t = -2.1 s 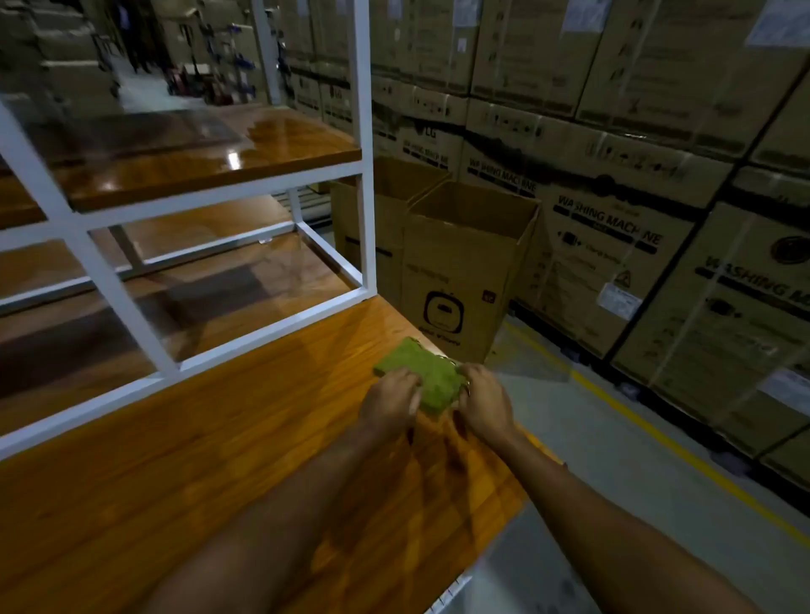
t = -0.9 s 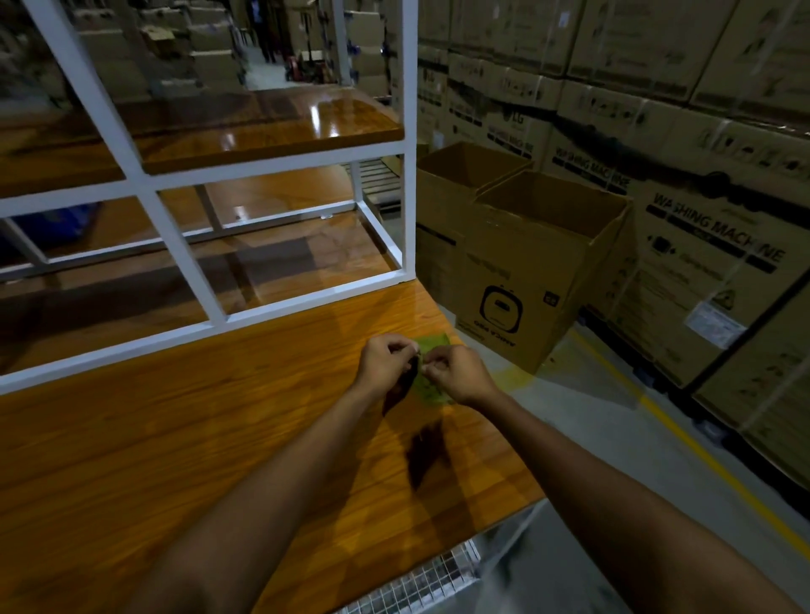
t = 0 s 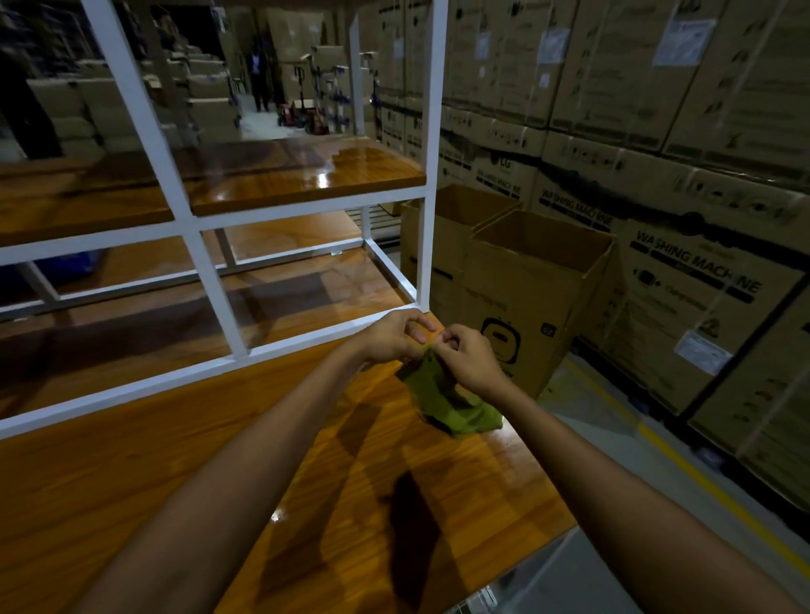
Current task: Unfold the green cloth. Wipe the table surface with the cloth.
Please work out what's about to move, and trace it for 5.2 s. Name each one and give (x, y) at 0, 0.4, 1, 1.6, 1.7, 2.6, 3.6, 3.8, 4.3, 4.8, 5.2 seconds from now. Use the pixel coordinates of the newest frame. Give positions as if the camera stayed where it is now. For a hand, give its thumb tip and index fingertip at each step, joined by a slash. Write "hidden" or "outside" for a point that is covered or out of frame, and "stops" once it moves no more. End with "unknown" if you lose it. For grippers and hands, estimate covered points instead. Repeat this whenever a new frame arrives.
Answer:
green cloth: (448, 395) (449, 370) (443, 319) (434, 365) (438, 398) (450, 448) (454, 465) (454, 473) (463, 524) (468, 513) (467, 540)
left hand: (421, 359)/(433, 335) (397, 343)/(397, 348) (386, 245)/(393, 246) (382, 359)/(387, 359) (385, 434)/(386, 435) (401, 473)/(421, 440) (446, 446)/(420, 418) (453, 467)/(425, 434) (471, 521)/(439, 471) (473, 511)/(448, 462) (482, 542)/(446, 487)
right hand: (437, 342)/(438, 351) (456, 298)/(452, 306) (495, 239)/(493, 252) (482, 364)/(479, 368) (482, 430)/(485, 439) (438, 489)/(445, 485) (463, 445)/(469, 412) (463, 458)/(470, 421) (482, 509)/(494, 467) (485, 493)/(503, 452) (487, 525)/(495, 476)

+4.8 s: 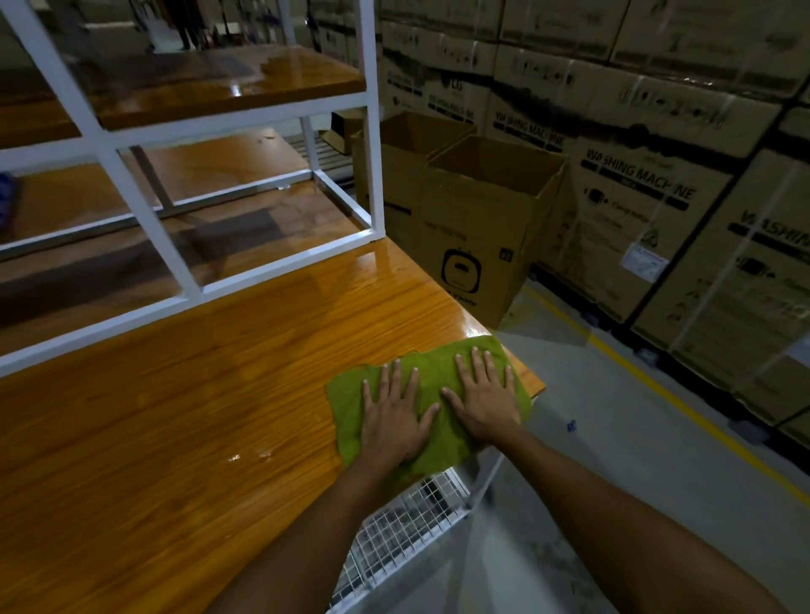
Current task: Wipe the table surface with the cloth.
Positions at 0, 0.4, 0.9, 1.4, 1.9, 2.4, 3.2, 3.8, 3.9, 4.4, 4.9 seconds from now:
green cloth: (432, 404) (431, 425) (461, 397) (435, 408) (443, 388) (394, 351) (376, 300) (362, 280) (362, 280) (372, 287) (387, 307)
left hand: (436, 401)/(411, 365) (444, 421)/(410, 384) (473, 385)/(450, 350) (439, 403)/(405, 367) (442, 382)/(414, 350) (396, 342)/(369, 316) (375, 288)/(356, 270) (367, 267)/(353, 252) (367, 267)/(353, 252) (377, 276)/(358, 260) (396, 295)/(372, 277)
right hand: (445, 384)/(462, 351) (448, 409)/(454, 371) (474, 370)/(490, 338) (444, 390)/(447, 350) (447, 368)/(457, 333) (398, 336)/(411, 305) (378, 282)/(394, 260) (367, 263)/(377, 244) (366, 263)/(376, 243) (376, 272)/(384, 252) (397, 290)/(404, 268)

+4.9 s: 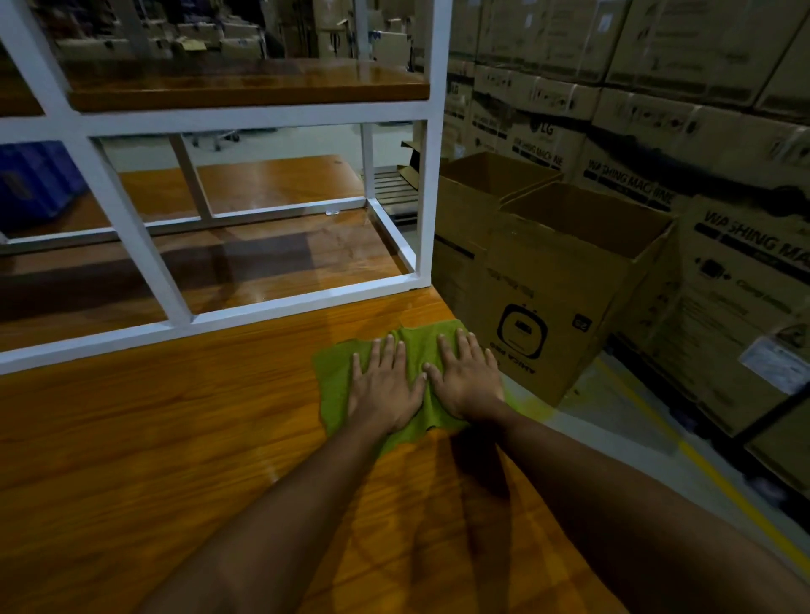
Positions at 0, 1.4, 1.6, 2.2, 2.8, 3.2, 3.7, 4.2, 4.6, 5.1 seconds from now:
green cloth: (411, 381) (476, 540) (480, 570) outside outside outside outside (272, 595) (286, 531) (298, 454)
left hand: (424, 368)/(399, 337) (486, 530)/(438, 461) (493, 560)/(444, 483) outside/(424, 534) outside/(303, 588) outside/(248, 613) outside/(254, 562) (273, 577)/(267, 502) (282, 512)/(280, 455) (293, 433)/(293, 394)
right hand: (427, 362)/(444, 332) (492, 515)/(512, 452) (501, 545)/(524, 475) outside/(488, 525) outside/(379, 575) outside/(337, 592) outside/(326, 540) (264, 589)/(312, 493) (277, 514)/(314, 446) (297, 430)/(316, 388)

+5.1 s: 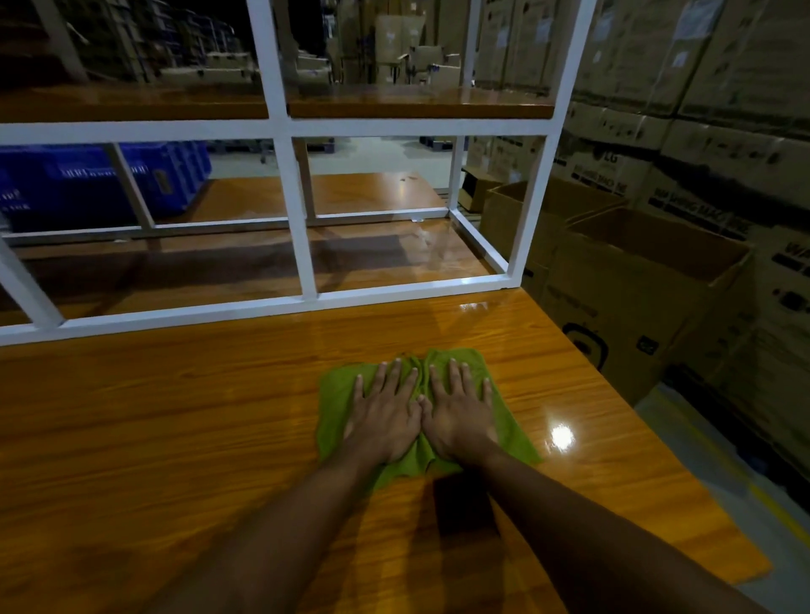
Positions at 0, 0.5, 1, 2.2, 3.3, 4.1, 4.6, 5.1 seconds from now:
green cloth: (420, 415) (420, 367) (448, 334) (408, 346) (467, 361) (509, 374) (484, 374) (524, 421)
left hand: (420, 395)/(414, 364) (423, 349)/(415, 326) (450, 319)/(438, 301) (408, 334)/(396, 313) (469, 349)/(452, 324) (514, 359)/(491, 331) (488, 362)/(471, 335) (531, 406)/(500, 366)
right hand: (422, 394)/(434, 361) (423, 350)/(429, 324) (452, 318)/(456, 299) (410, 331)/(426, 309) (468, 345)/(485, 322) (515, 355)/(536, 332) (486, 357)/(501, 331) (535, 399)/(546, 364)

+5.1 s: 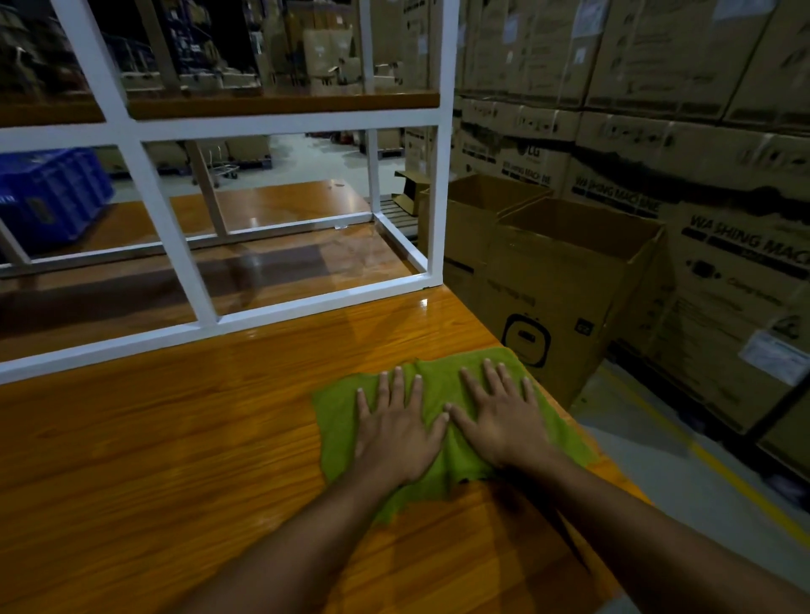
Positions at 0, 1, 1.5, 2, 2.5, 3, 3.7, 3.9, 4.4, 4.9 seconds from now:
green cloth: (443, 427) (410, 453) (457, 428) (438, 421) (460, 521) (491, 441) (455, 547) (489, 567) (516, 475) (386, 530)
left hand: (446, 409)/(416, 370) (414, 442)/(386, 395) (458, 411)/(432, 371) (439, 412)/(420, 375) (462, 506)/(425, 442) (493, 424)/(476, 384) (462, 530)/(429, 460) (510, 548)/(460, 467) (521, 460)/(493, 411) (385, 514)/(364, 452)
right hand: (448, 401)/(463, 361) (416, 432)/(438, 384) (460, 403)/(485, 365) (435, 399)/(457, 363) (469, 495)/(486, 431) (492, 415)/(517, 379) (466, 514)/(488, 452) (516, 534)/(533, 461) (522, 443)/(551, 406) (393, 494)/(429, 441)

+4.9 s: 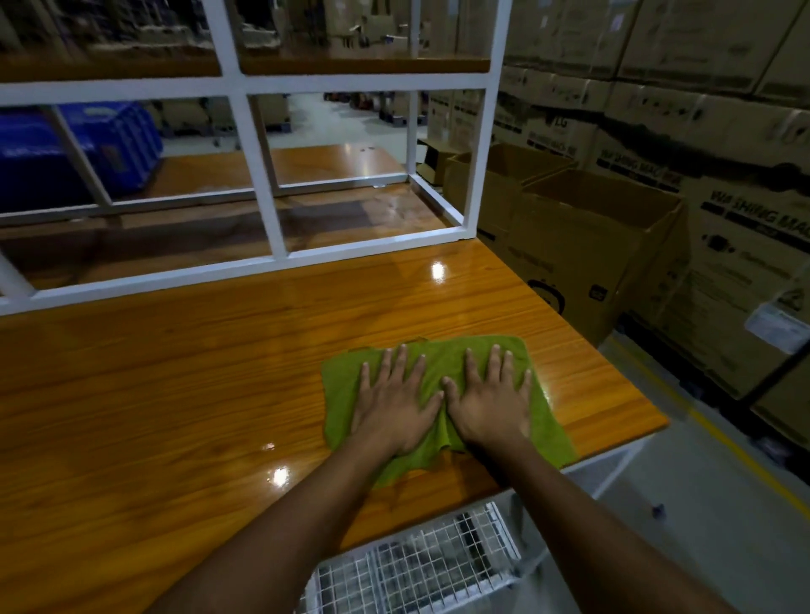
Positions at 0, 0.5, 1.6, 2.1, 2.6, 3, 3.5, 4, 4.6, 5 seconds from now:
green cloth: (440, 404) (364, 484) (252, 517) (327, 460) (239, 490) (274, 513) (299, 425) (277, 360) (315, 372) (248, 421)
left hand: (441, 389)/(422, 351) (373, 461)/(345, 405) (258, 502)/(224, 473) (321, 434)/(302, 388) (219, 471)/(207, 422) (269, 519)/(250, 477) (291, 407)/(276, 368) (271, 343)/(251, 318) (304, 359)/(289, 329) (242, 401)/(229, 363)
right hand: (447, 376)/(473, 346) (380, 453)/(398, 407) (261, 488)/(284, 429) (333, 431)/(357, 383) (247, 453)/(260, 398) (285, 510)/(302, 451) (300, 403)/(320, 360) (279, 345)/(294, 316) (316, 354)/(333, 321) (252, 397)/(277, 353)

